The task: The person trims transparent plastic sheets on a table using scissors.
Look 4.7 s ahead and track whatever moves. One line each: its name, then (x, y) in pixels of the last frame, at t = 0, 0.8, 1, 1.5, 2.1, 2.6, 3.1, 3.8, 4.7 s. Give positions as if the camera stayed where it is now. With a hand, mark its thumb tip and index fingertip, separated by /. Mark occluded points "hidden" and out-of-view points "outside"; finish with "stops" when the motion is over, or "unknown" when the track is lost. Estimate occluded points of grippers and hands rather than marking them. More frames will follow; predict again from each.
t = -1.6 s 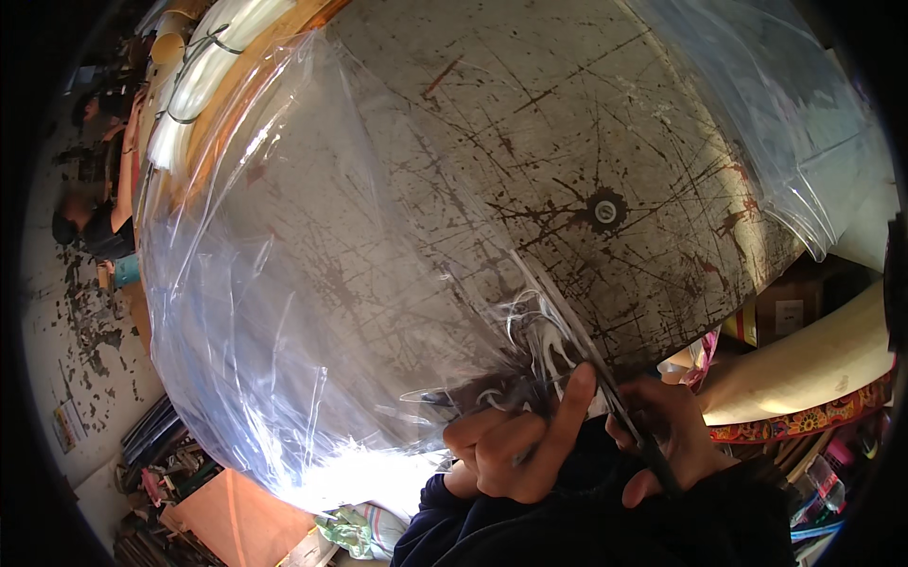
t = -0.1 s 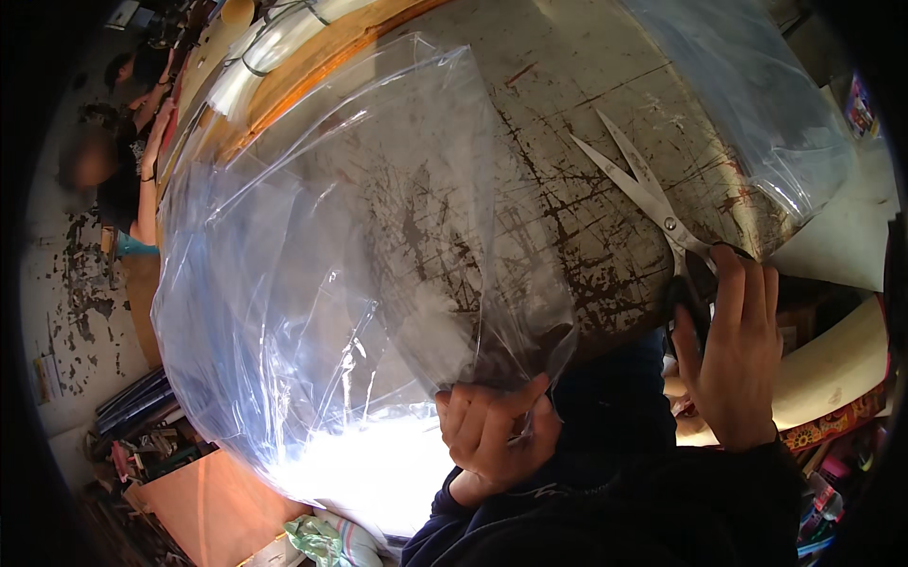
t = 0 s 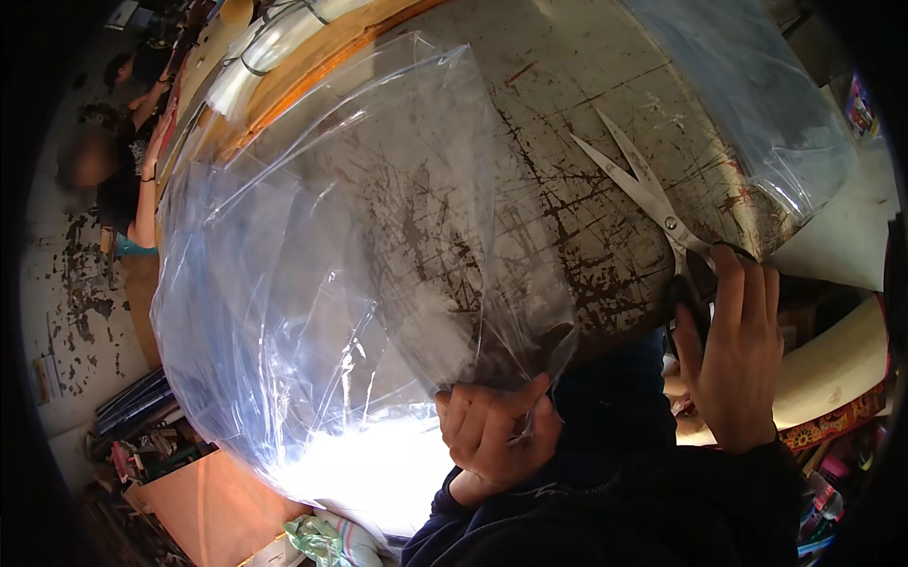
large metal scissors with black handles: (671, 225) (675, 219) (675, 219) (675, 219) (681, 212) (643, 392) (615, 381) (615, 357) (613, 344)
transparent plastic sheet: (404, 241) (410, 244) (413, 240) (463, 250) (408, 274) (398, 270) (413, 256) (419, 258) (419, 263)
left hand: (539, 392)/(540, 377) (553, 400)/(551, 380) (552, 396)/(557, 372) (546, 458)/(559, 444) (565, 426)/(564, 398) (575, 425)/(545, 374) (579, 377)/(572, 346) (578, 373)/(585, 347) (583, 368)/(588, 337)
right hand: (692, 314)/(716, 247) (580, 401)/(576, 391) (593, 372)/(591, 363) (684, 215)/(689, 204) (720, 289)/(729, 227) (633, 472)/(616, 403) (597, 489)/(606, 405) (596, 470)/(610, 382) (604, 461)/(612, 372)

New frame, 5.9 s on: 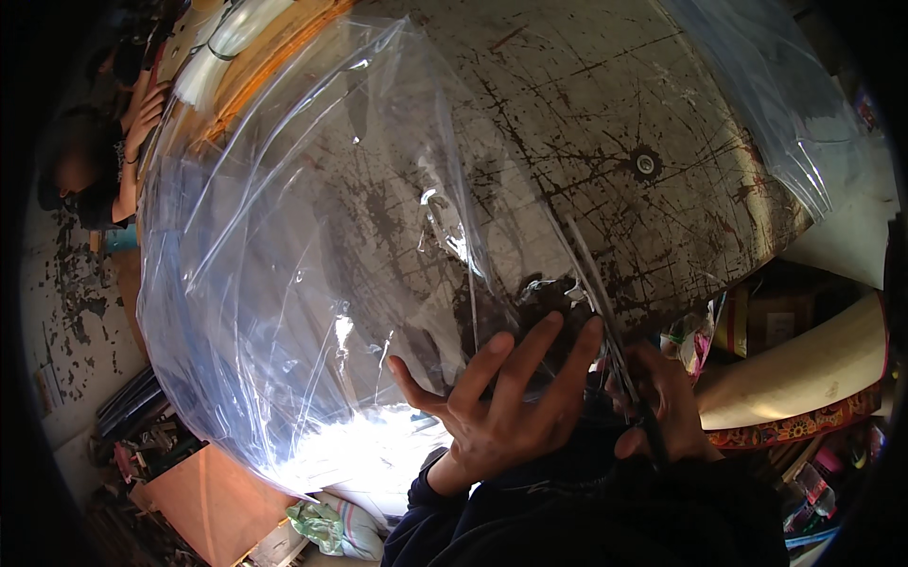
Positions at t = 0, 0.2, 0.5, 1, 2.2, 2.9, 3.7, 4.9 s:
large metal scissors with black handles: (609, 335) (627, 332) (624, 332) (627, 332) (628, 350) (614, 347) (621, 343) (622, 334)
transparent plastic sheet: (397, 252) (410, 240) (409, 242) (415, 241) (409, 263) (395, 273) (401, 264) (399, 263)
left hand: (572, 372)/(590, 337) (580, 373)/(599, 336) (577, 374)/(597, 337) (585, 386)/(596, 340) (601, 344)/(599, 334) (602, 351)/(595, 331) stops

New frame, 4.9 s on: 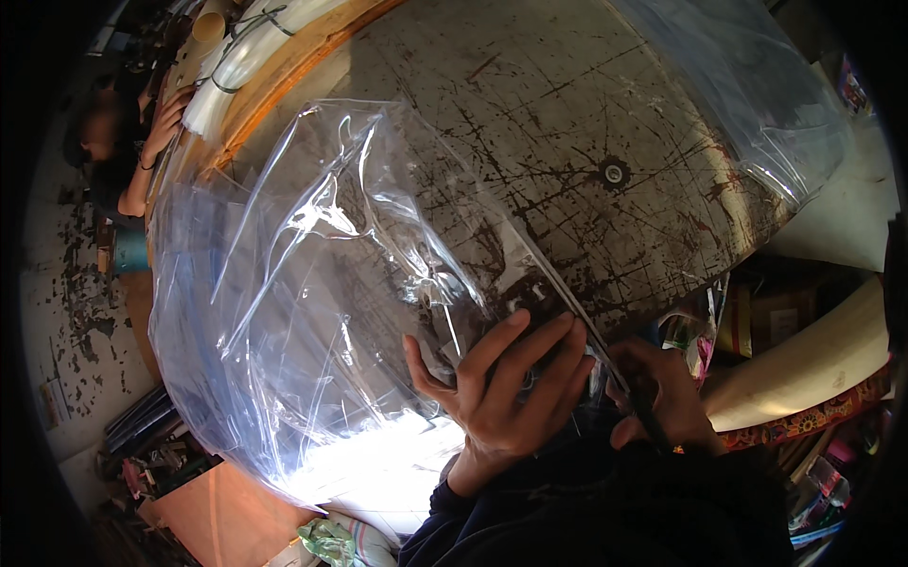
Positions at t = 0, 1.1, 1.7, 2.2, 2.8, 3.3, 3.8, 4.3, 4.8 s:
transparent plastic sheet: (386, 291) (384, 294) (384, 296) (385, 301) (384, 317) (387, 312) stops
left hand: (581, 357)/(570, 346) (579, 355)/(572, 337) (583, 359)/(578, 343) (575, 352)/(575, 341) (553, 354)/(560, 316) (555, 357)/(566, 319) (555, 363)/(570, 322) (550, 370)/(566, 326) (555, 379)/(567, 326)
right hand: (593, 452)/(601, 361) (588, 446)/(588, 347) (589, 443)/(589, 343) (587, 435)/(592, 344) (590, 446)/(589, 358) (589, 443)/(593, 351) stops

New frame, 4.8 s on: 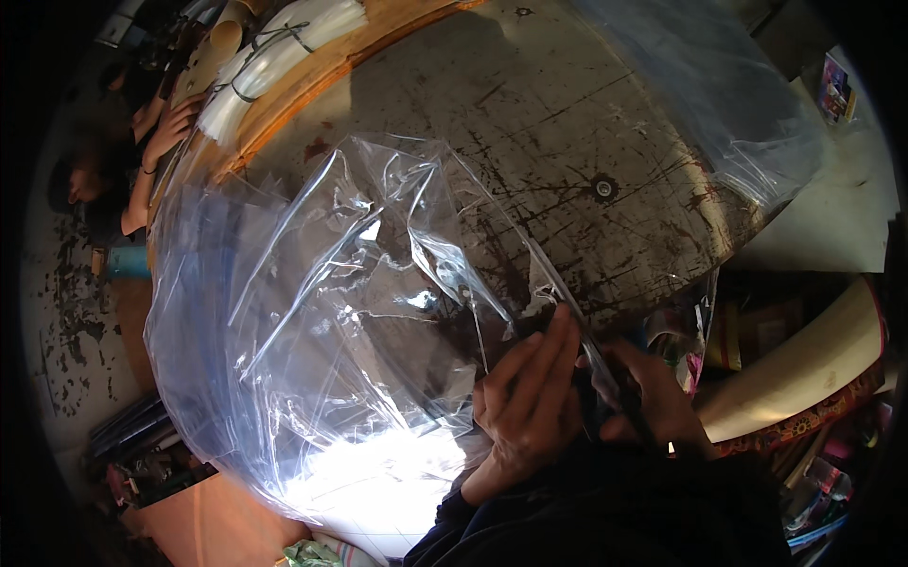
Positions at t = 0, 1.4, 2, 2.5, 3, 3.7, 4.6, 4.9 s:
large metal scissors with black handles: (592, 344) (651, 315) (661, 222) (641, 188) stops
transparent plastic sheet: (397, 316) (397, 324) (391, 326) (387, 325) (387, 321) (387, 326) (485, 336) (477, 331)
left hand: (554, 381)/(565, 328) (559, 371)/(566, 331) (539, 370)/(549, 354) (553, 369)/(557, 365) (556, 368)/(562, 364) (564, 377)/(567, 365) (533, 274)/(529, 256) (540, 255)/(544, 244)
right hand: (606, 451)/(589, 354) (620, 407)/(644, 328) (682, 293)/(712, 231) (623, 312)/(636, 273) (567, 327)/(569, 314) (518, 267)/(523, 249) (595, 285)/(592, 267) (601, 294)/(603, 274)

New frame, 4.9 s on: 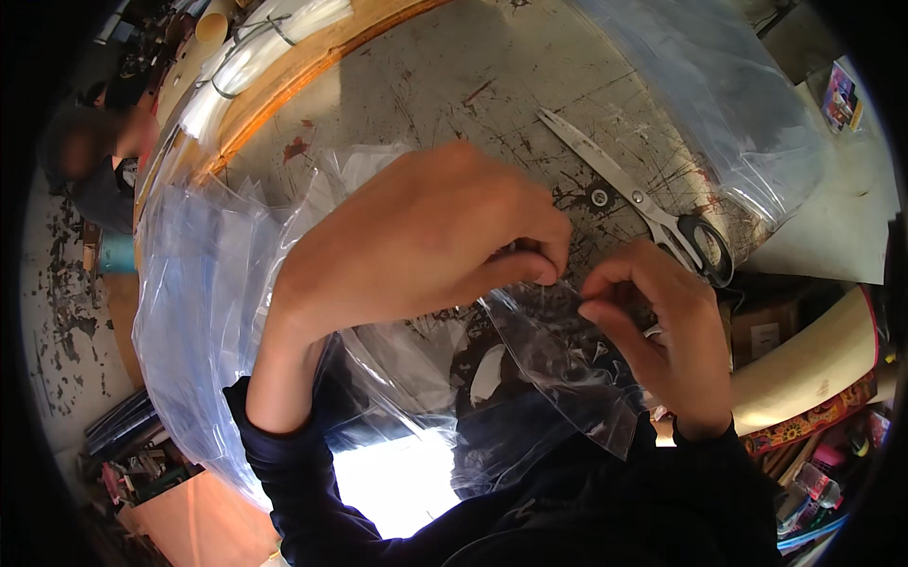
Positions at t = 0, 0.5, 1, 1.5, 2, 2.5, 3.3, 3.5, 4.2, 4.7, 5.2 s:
large metal scissors with black handles: (638, 198) (638, 198) (641, 201) (696, 318) (651, 335) (649, 335) (638, 331) (637, 324) (667, 358) (686, 383) (679, 385)
transparent plastic sheet: (461, 347) (473, 355) (486, 369) (484, 367) (470, 354) (470, 343) (471, 337) (468, 338) (476, 384) (452, 279) (457, 283)
left hand: (528, 270)/(533, 259) (546, 278)/(561, 273) (551, 288)/(572, 281) (573, 297)/(591, 282) (567, 279)/(593, 244) (575, 286)/(586, 248) (584, 294)/(616, 190) (546, 277)/(573, 203) (584, 310)/(592, 273) (616, 350)/(623, 331) (620, 334)/(623, 318)
right hand: (591, 310)/(594, 291) (608, 324)/(625, 312) (682, 280)/(689, 228) (686, 404)/(688, 328) (668, 432)/(669, 361) (657, 426)/(666, 359) (647, 419)/(655, 355) (646, 417)/(653, 355) (680, 444)/(668, 387) (697, 464)/(689, 407) (692, 468)/(691, 410)

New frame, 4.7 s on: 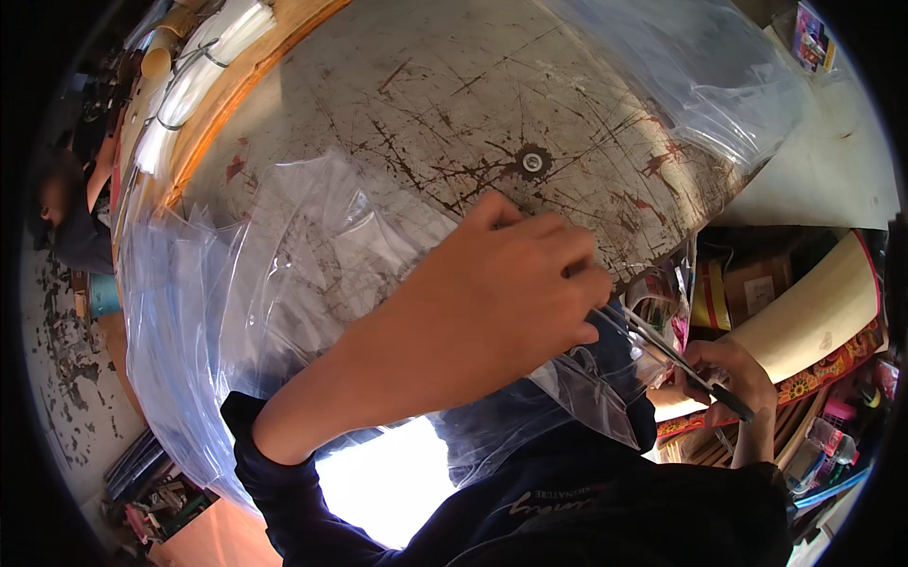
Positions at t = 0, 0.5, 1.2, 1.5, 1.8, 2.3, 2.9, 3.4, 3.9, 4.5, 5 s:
large metal scissors with black handles: (664, 350) (656, 353) (643, 340) (638, 332) (630, 326) (616, 318) (618, 318) (618, 319) (611, 306) (608, 299) (611, 298)
transparent plastic sheet: (383, 276) (388, 280) (427, 373) (439, 362) (439, 352) (441, 343) (436, 342) (431, 335) (427, 327) (423, 326) (400, 326)
left hand: (570, 327)/(575, 306) (574, 309)/(573, 291) (572, 310)/(571, 283) (556, 304)/(555, 274) (553, 296)/(557, 259) (554, 294)/(563, 244) (555, 293)/(565, 244) (513, 290)/(528, 242) (502, 266)/(509, 218) (513, 267)/(512, 205) (441, 226)/(430, 212)
right hand: (689, 435)/(674, 374) (685, 438)/(676, 377) (674, 424)/(669, 362) (671, 420)/(668, 362) (672, 416)/(664, 353) (655, 418)/(648, 347) (649, 424)/(646, 346) (650, 423)/(644, 345) (642, 409)/(637, 327) (629, 401)/(630, 325) (643, 416)/(635, 339)

